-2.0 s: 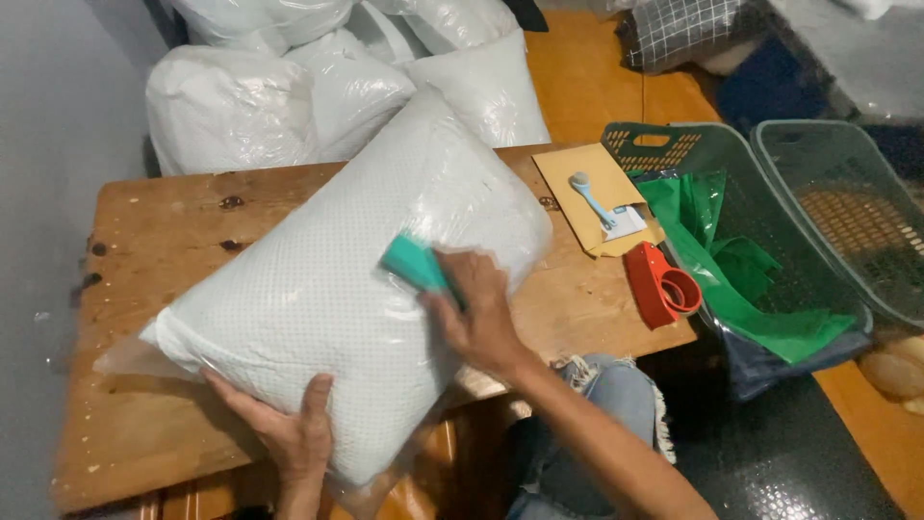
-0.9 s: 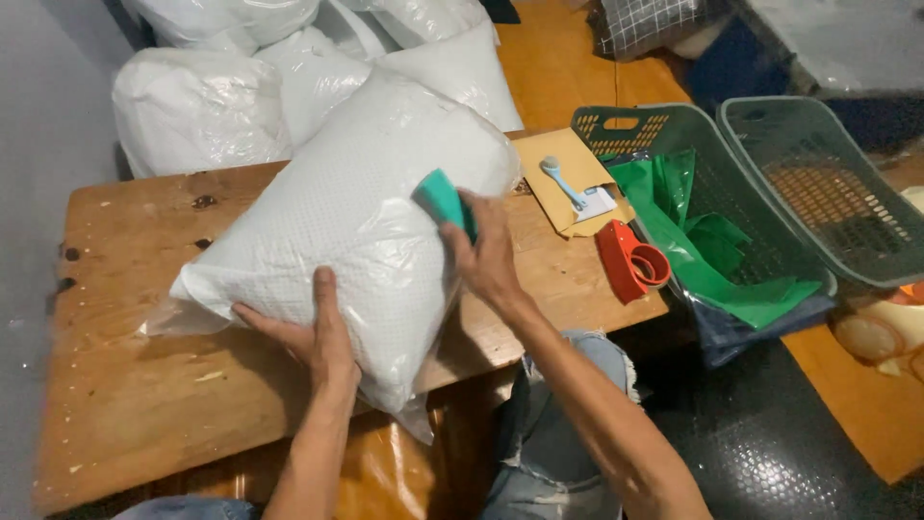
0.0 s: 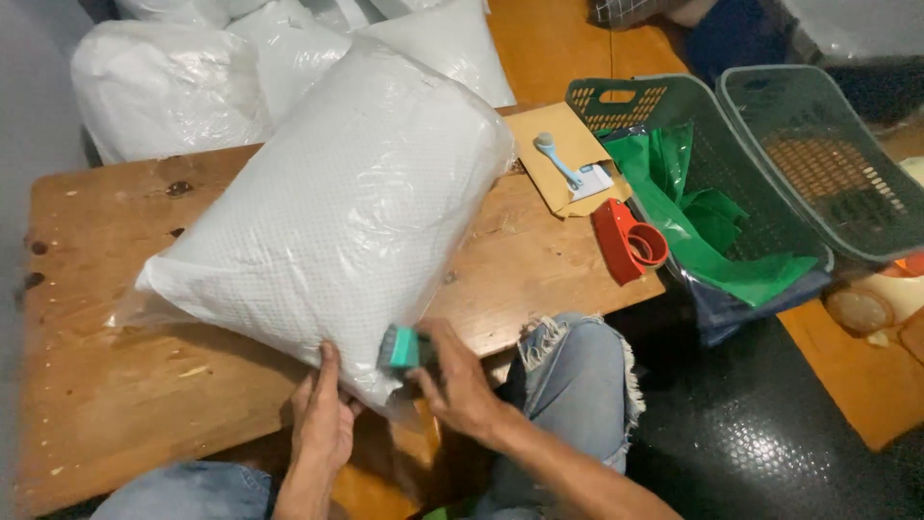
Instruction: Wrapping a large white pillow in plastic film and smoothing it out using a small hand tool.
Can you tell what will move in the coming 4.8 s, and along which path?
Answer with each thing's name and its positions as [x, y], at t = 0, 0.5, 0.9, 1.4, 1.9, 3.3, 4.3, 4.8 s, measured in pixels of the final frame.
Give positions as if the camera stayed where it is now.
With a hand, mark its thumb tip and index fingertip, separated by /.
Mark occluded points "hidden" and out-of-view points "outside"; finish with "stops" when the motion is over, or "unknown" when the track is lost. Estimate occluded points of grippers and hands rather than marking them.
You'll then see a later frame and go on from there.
white pillow in clear plastic: [344, 217] [336, 226] [343, 220] [346, 221] [347, 214] [347, 239] [344, 225] [343, 217]
teal hand brush: [406, 348] [452, 256] [367, 429] [304, 373] [312, 384] [398, 192] [444, 253] [387, 374]
left hand: [326, 346]/[343, 342] [321, 357]/[333, 347] [319, 359]/[337, 350] [263, 339]/[281, 358] [270, 350]/[284, 359] [314, 359]/[299, 356] [334, 345]/[328, 335] [328, 345]/[326, 359]
right hand: [418, 369]/[413, 335] [450, 280]/[465, 235] [390, 422]/[361, 409] [326, 379]/[311, 361] [328, 385]/[334, 383] [405, 214]/[409, 169] [450, 277]/[450, 235] [404, 384]/[395, 352]

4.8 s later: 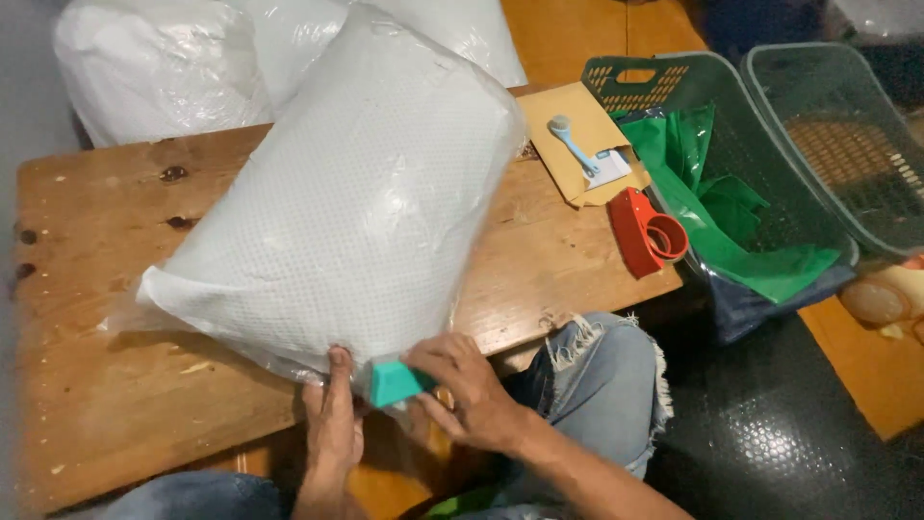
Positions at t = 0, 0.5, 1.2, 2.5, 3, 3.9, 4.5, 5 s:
white pillow in clear plastic: [349, 209] [349, 210] [346, 212] [392, 193] [386, 194] [401, 198] [400, 190] [393, 197]
teal hand brush: [399, 381] [398, 382] [507, 198] [444, 96] [388, 205] [441, 332] [335, 386] [344, 275]
left hand: [335, 348]/[333, 358] [333, 380]/[399, 365] [399, 388]/[399, 380] [278, 356]/[264, 340] [311, 361]/[303, 349] [367, 371]/[359, 368] [366, 416]/[349, 364] [359, 368]/[341, 337]
right hand: [416, 391]/[407, 358] [410, 400]/[406, 362] [501, 211]/[511, 190] [457, 117]/[450, 72] [426, 216]/[393, 187] [439, 359]/[459, 328] [388, 388]/[329, 369] [382, 265]/[345, 266]

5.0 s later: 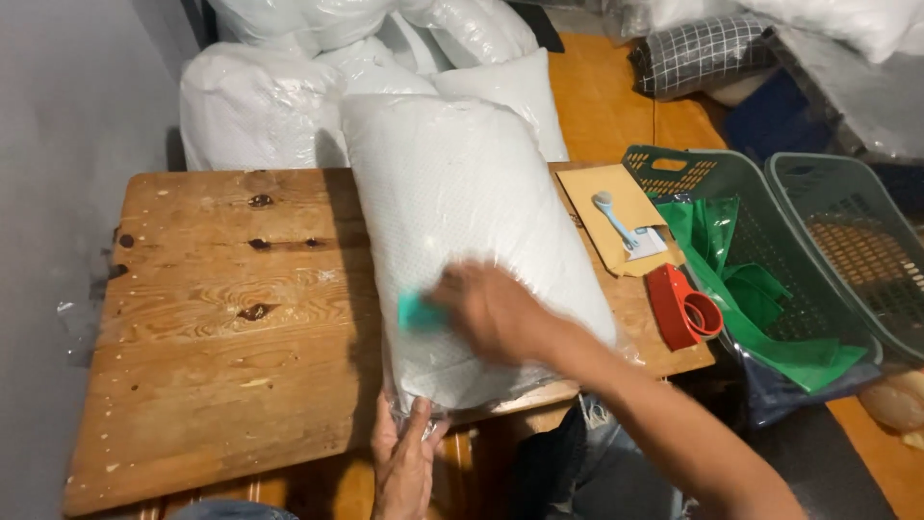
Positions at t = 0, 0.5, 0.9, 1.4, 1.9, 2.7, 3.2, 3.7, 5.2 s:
white pillow in clear plastic: [469, 246] [461, 251] [465, 251] [471, 249] [478, 256] [474, 245] [479, 259] [474, 258] [498, 250]
teal hand brush: [424, 311] [389, 253] [326, 185] [397, 418] [398, 379] [419, 421] [406, 233] [428, 185] [574, 365]
left hand: [421, 400]/[401, 369] [432, 408]/[400, 369] [435, 408]/[402, 376] [446, 412]/[437, 389] [450, 415]/[430, 384] [461, 422]/[445, 397] [458, 414]/[425, 375] [460, 413]/[432, 377] [442, 383]/[399, 376]
right hand: [460, 306]/[426, 302] [429, 256]/[402, 244] [323, 184]/[333, 175] [421, 421]/[434, 404] [425, 369]/[426, 367] [444, 433]/[434, 410] [441, 227]/[407, 219] [450, 204]/[427, 172] [559, 375]/[593, 360]

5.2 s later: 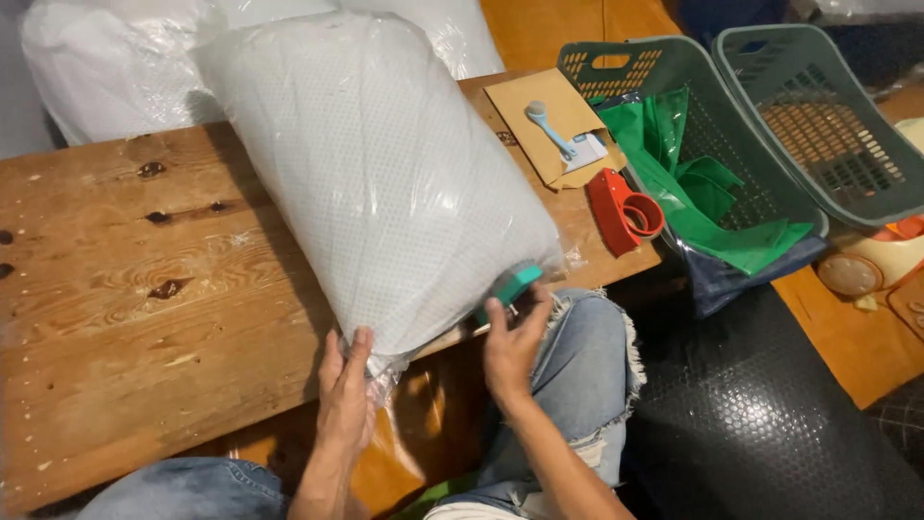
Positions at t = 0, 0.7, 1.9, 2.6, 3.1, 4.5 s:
teal hand brush: [510, 290] [356, 381] [368, 402] [389, 355] [283, 235] [428, 295]
left hand: [362, 331]/[332, 331] [290, 339]/[352, 306] [369, 430]/[358, 381] [380, 376]/[375, 335] [303, 268]/[256, 216] [416, 328]/[427, 271]
right hand: [495, 303]/[529, 282] [366, 403]/[366, 357] [381, 435]/[364, 364] [415, 210]/[423, 164] [449, 191]/[439, 150] [539, 153]/[521, 153]

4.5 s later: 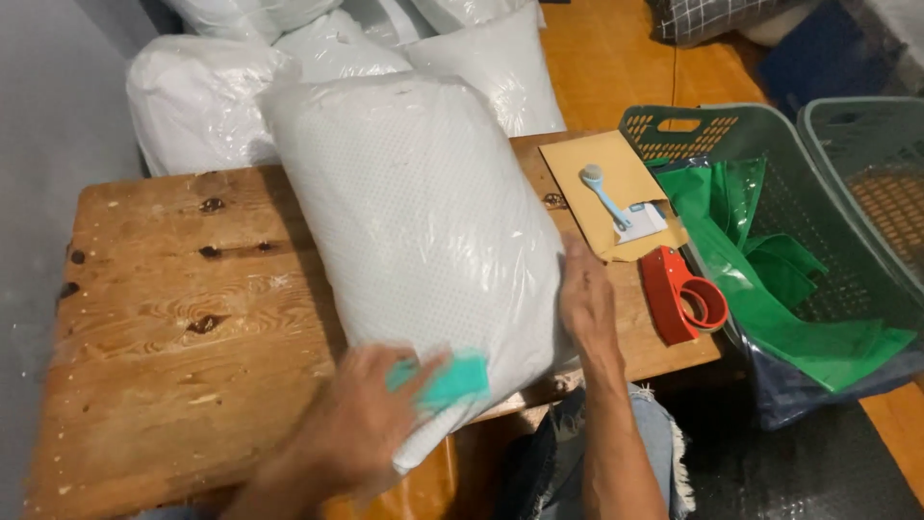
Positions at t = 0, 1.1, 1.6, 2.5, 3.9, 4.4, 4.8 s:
white pillow in clear plastic: [422, 246] [419, 254] [418, 240] [433, 265] [398, 248] [378, 253] [382, 255]
teal hand brush: [442, 380] [405, 127] [472, 398] [448, 354] [477, 390] [480, 345] [449, 185]
left hand: [424, 416]/[444, 354] [400, 146]/[395, 102] [433, 414]/[481, 378] [434, 383]/[429, 286] [435, 425]/[391, 314] [376, 427]/[327, 290] [403, 405]/[342, 282]
right hand: [579, 242]/[561, 232] [554, 256]/[543, 243] [558, 256]/[539, 246] [497, 377]/[477, 312] [501, 402]/[479, 363] [474, 371]/[498, 323] [470, 213]/[460, 153]

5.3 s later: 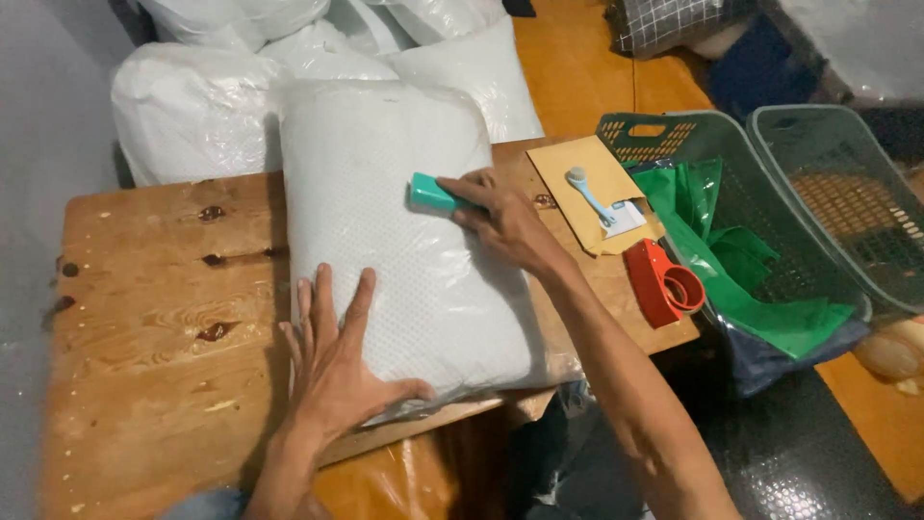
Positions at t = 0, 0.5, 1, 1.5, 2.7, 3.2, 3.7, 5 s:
teal hand brush: [440, 195] [470, 404] [479, 118] [486, 308] [507, 354] [500, 135] [533, 304] [534, 350]
left hand: [433, 394]/[367, 271] [413, 340]/[375, 274] [440, 303]/[416, 232] [426, 297]/[406, 236] [424, 309]/[389, 235] [421, 308]/[386, 233] [417, 305]/[380, 233] [387, 290]/[303, 243]
right hand: [460, 213]/[441, 180] [504, 398]/[460, 402] [486, 137]/[485, 97] [503, 328]/[485, 284] [524, 362]/[499, 331] [503, 148]/[507, 112] [542, 323]/[519, 292] [523, 363]/[561, 327]

